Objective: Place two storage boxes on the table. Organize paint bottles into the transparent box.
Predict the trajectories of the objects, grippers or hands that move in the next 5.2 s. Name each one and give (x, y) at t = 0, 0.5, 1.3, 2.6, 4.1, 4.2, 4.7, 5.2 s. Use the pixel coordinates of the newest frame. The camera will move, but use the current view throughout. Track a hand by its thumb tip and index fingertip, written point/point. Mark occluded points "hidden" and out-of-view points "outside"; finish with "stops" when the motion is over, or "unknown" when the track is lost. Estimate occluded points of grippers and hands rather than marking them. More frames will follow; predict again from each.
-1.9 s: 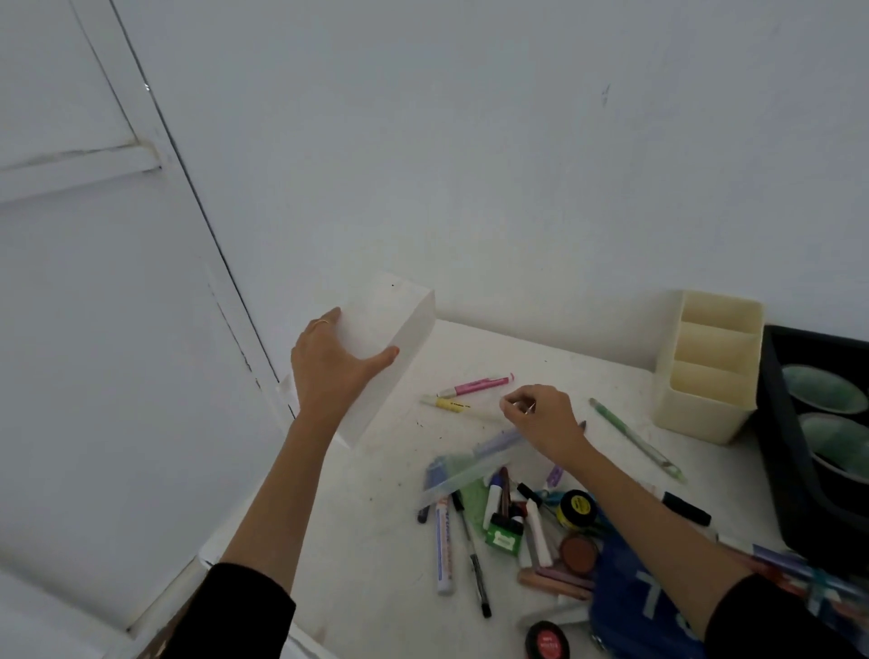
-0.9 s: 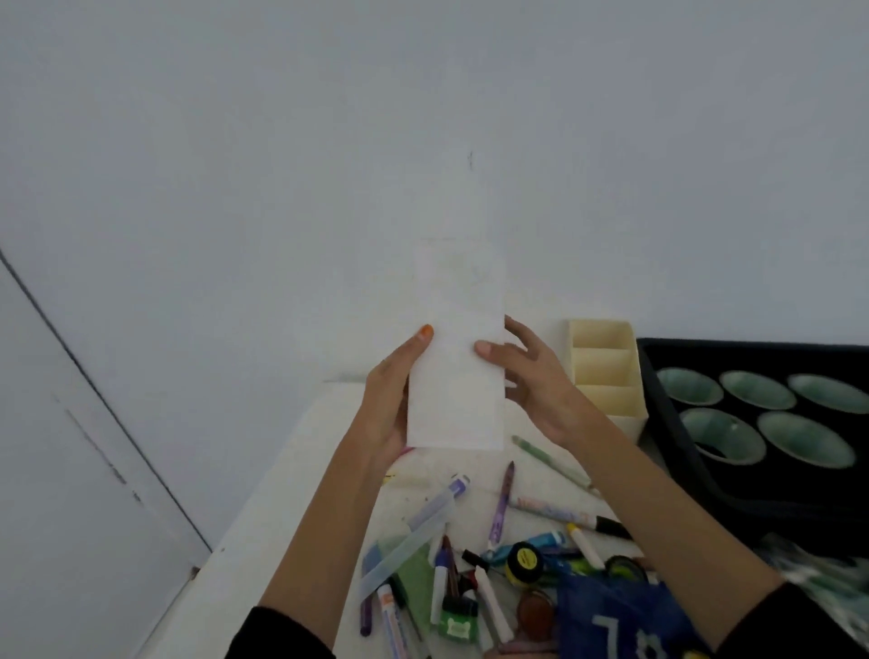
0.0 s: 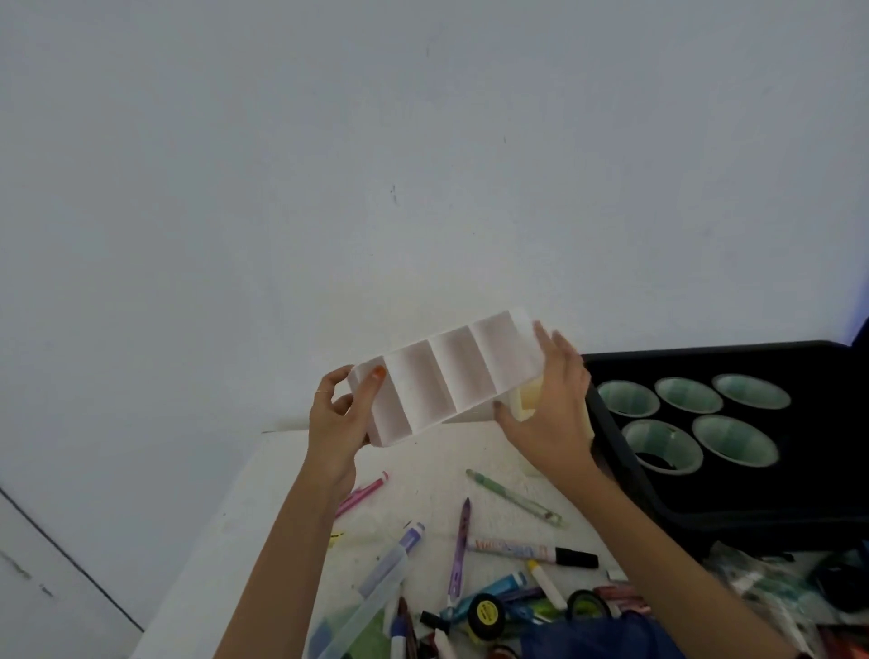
white four-compartment organizer: (448, 376) (460, 385) (442, 379) (489, 370) (489, 381) stops
long transparent box: (356, 584) (356, 584) (356, 584) (356, 584) (356, 584) (356, 584) (356, 584) (291, 639)
left hand: (378, 370)/(360, 364) (393, 406)/(387, 391) (431, 375)/(376, 319) (471, 341)/(473, 333) (599, 636)/(602, 612) outside/(597, 642) outside outside
right hand: (493, 402)/(532, 329) (512, 370)/(521, 343) (521, 395)/(536, 359) (517, 359)/(518, 381) (679, 616)/(650, 631) (677, 637)/(647, 654) (430, 635)/(409, 635) (375, 569)/(381, 524)

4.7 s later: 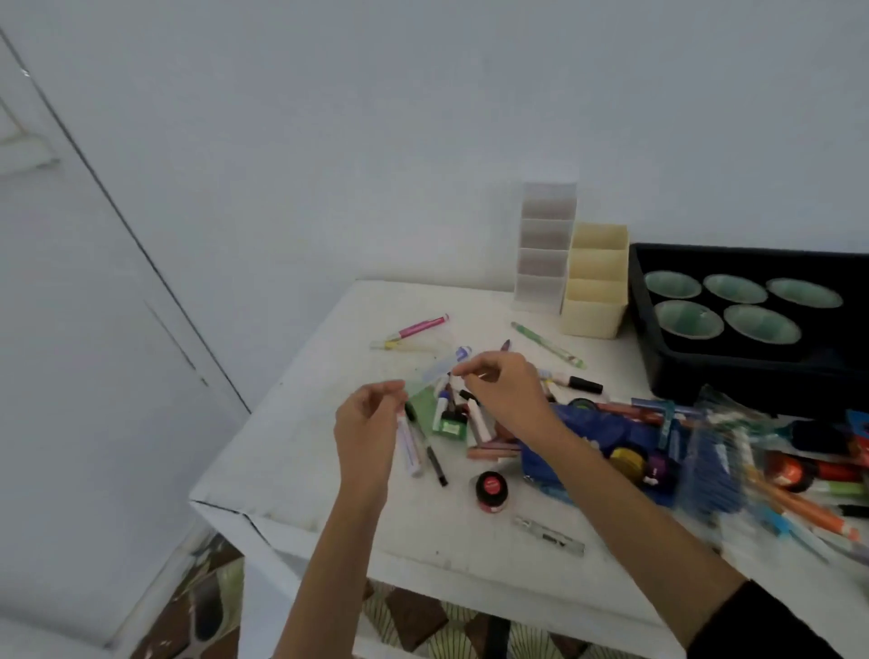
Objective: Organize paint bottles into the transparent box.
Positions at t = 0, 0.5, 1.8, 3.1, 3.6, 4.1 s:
long transparent box: (401, 371) (376, 386) (655, 594) (629, 553) (632, 557) (617, 542)
small clear plastic container: (720, 469) (720, 469) (720, 469) (720, 469) (734, 447) (618, 378)
left hand: (396, 398)/(404, 385) (314, 409)/(289, 397) (512, 540)/(526, 507) (522, 487)/(535, 473) (519, 495)/(530, 480) (519, 497)/(528, 477)
right hand: (468, 375)/(454, 372) (435, 356)/(442, 334) (826, 583)/(797, 548) (755, 555)/(751, 526) (789, 518)/(792, 505) (650, 411)/(652, 405)

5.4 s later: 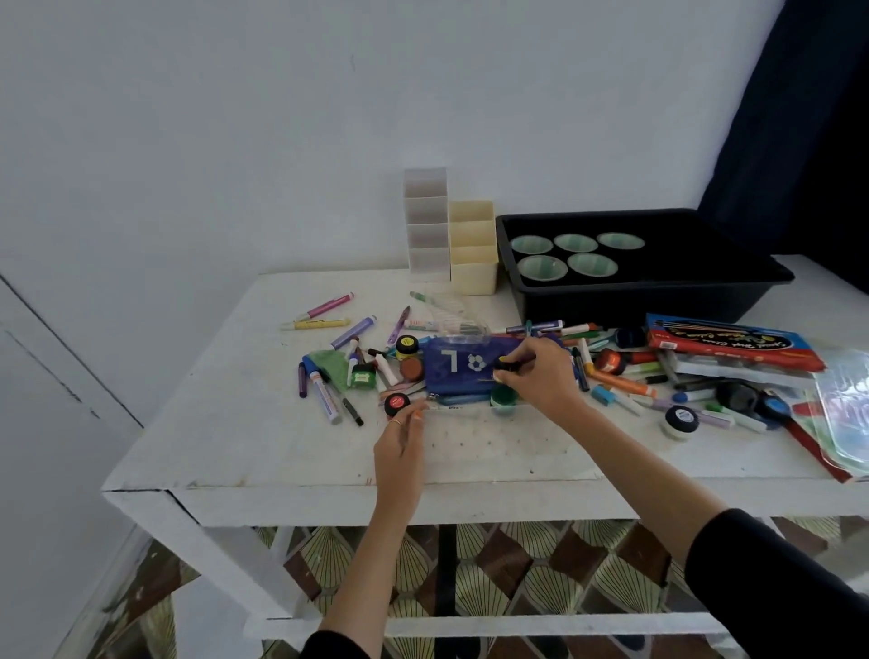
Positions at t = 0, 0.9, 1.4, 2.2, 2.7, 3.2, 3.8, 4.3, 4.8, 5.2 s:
long transparent box: (497, 435) (499, 440) (500, 440) (501, 440) (500, 438) (502, 442) (503, 442) (503, 443) (505, 442) (514, 441)
yellow-ochre paint bottle: (508, 367) (571, 416) hidden hidden (569, 414) stops
teal-green paint bottle: (502, 398) (502, 398) (502, 398) (509, 387) (565, 410) (586, 432) (582, 438) stops
left hand: (418, 411)/(429, 399) (420, 412)/(426, 400) (418, 415)/(426, 403) (416, 417)/(425, 403) (417, 416)/(425, 402) (419, 414)/(424, 402) (420, 413)/(423, 400) (418, 414)/(422, 401) (418, 415)/(424, 401) (452, 401)/(461, 378)
right hand: (497, 374)/(509, 365) (576, 427)/(571, 395) (510, 378)/(521, 372) (495, 372)/(502, 359) (551, 416)/(565, 400) (569, 440)/(576, 413) (561, 418)/(590, 403) (557, 437)/(559, 435) (606, 415)/(584, 386) (561, 470)/(567, 390)

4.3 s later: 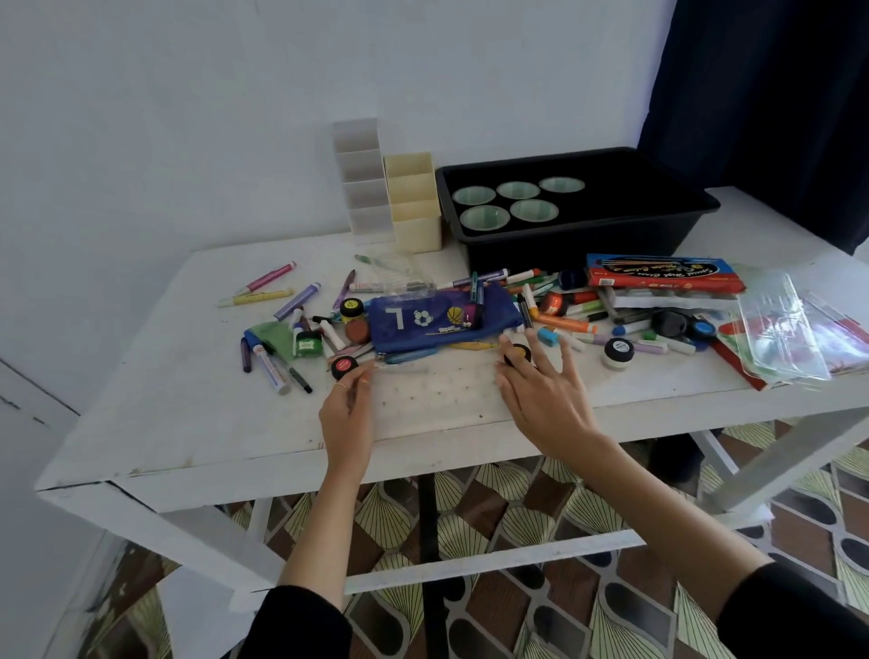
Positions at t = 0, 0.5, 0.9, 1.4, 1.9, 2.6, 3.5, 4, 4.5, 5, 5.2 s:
long transparent box: (454, 393) (456, 392) (462, 388) (467, 386) (468, 389) (468, 393) (473, 393) (451, 387) stops
purple paint bottle: (471, 317) (471, 317) (471, 317) (475, 317) (481, 310) (485, 363) (487, 360) hidden hidden hidden hidden
white paint bottle: (618, 353) (618, 353) (618, 353) (618, 353) (618, 353) (618, 353) (618, 353) (620, 352) (621, 350) (619, 347) (605, 338)
orange paint bottle: (551, 304) (551, 304) (551, 304) (551, 304) (551, 304) (551, 304) (551, 304) (551, 304) (558, 299) (565, 294) (550, 291)
left hand: (364, 374)/(369, 361) (365, 375)/(371, 361) (398, 357)/(405, 333) (475, 334)/(483, 298) (489, 321)/(482, 295) (495, 371)/(490, 338) (498, 363)/(484, 339) (553, 311)/(545, 298) (554, 312)/(574, 286) (568, 306)/(572, 281) (567, 306)/(556, 259)
right hand: (502, 380)/(507, 379) (547, 354)/(526, 328) (506, 410)/(511, 335) (504, 401)/(518, 330) (503, 404)/(514, 333) (501, 404)/(515, 333) (500, 400)/(516, 326) (609, 321)/(596, 307) (612, 367)/(602, 337) (602, 357)/(606, 331) (585, 347)/(593, 323)

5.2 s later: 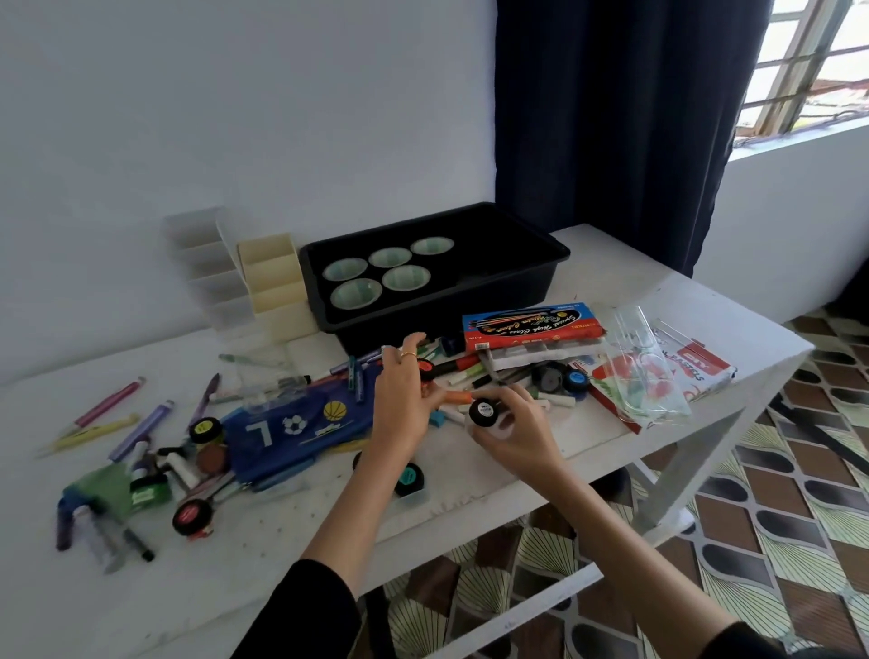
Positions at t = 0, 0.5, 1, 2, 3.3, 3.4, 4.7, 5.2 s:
white paint bottle: (486, 413) (370, 435) (343, 464) (337, 478) stops
orange paint bottle: (425, 371) (312, 436) (276, 489) (306, 490) stops
light green paint bottle: (149, 490) (149, 490) (149, 490) (149, 490) (149, 490) (149, 488) (275, 473) (338, 489)
red paint bottle: (193, 518) (193, 518) (193, 518) (193, 518) (194, 520) (196, 510) (326, 462) (385, 473)
left hand: (445, 383)/(424, 337) (334, 439)/(319, 419) (297, 493)/(281, 466) (318, 497)/(304, 468) (105, 508)/(88, 492) (122, 492)/(99, 479) (286, 490)/(259, 460) (351, 504)/(330, 475)
right hand: (469, 425)/(472, 398) (358, 448)/(364, 416) (335, 482)/(329, 452) (345, 482)/(322, 451) (164, 512)/(190, 483) (155, 522)/(188, 484) (304, 474)/(304, 448) (385, 497)/(372, 465)

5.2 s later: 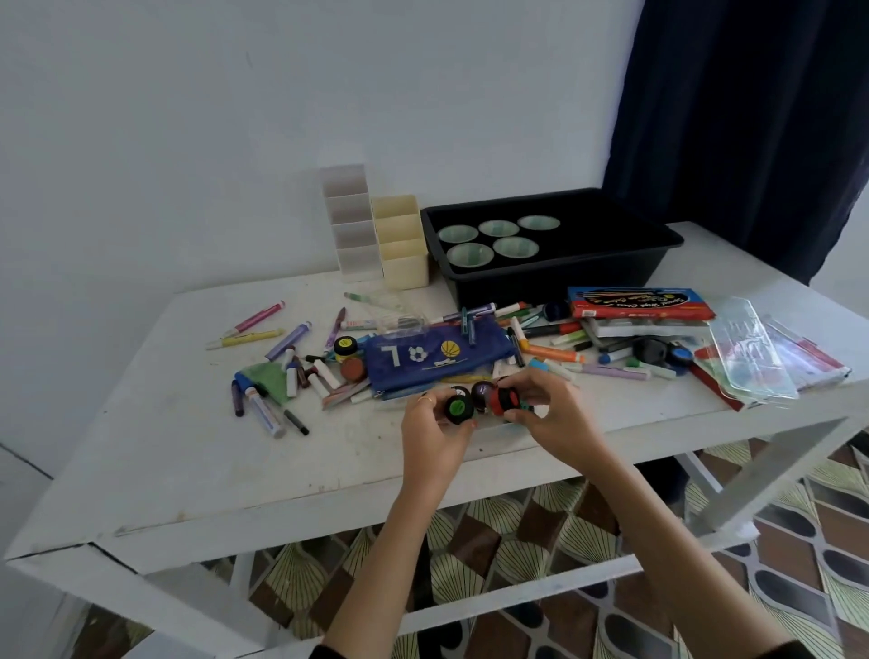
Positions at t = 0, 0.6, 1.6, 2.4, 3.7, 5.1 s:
red paint bottle: (504, 399) (492, 413) (485, 415) hidden (487, 418) hidden
black paint bottle: (650, 349) (650, 349) (650, 349) (650, 349) (645, 341) (377, 394)
blue paint bottle: (679, 356) (679, 356) (679, 356) (679, 356) (674, 350) (426, 383)
left hand: (474, 418)/(458, 392) (471, 421)/(459, 399) (461, 413)/(464, 393) (543, 377)/(548, 371) (656, 331)/(643, 334) (398, 398)/(381, 378)
right hand: (504, 417)/(498, 387) (487, 408)/(475, 385) (486, 397)/(481, 394) (581, 399)/(567, 389) (667, 358)/(662, 339) (420, 398)/(422, 368)

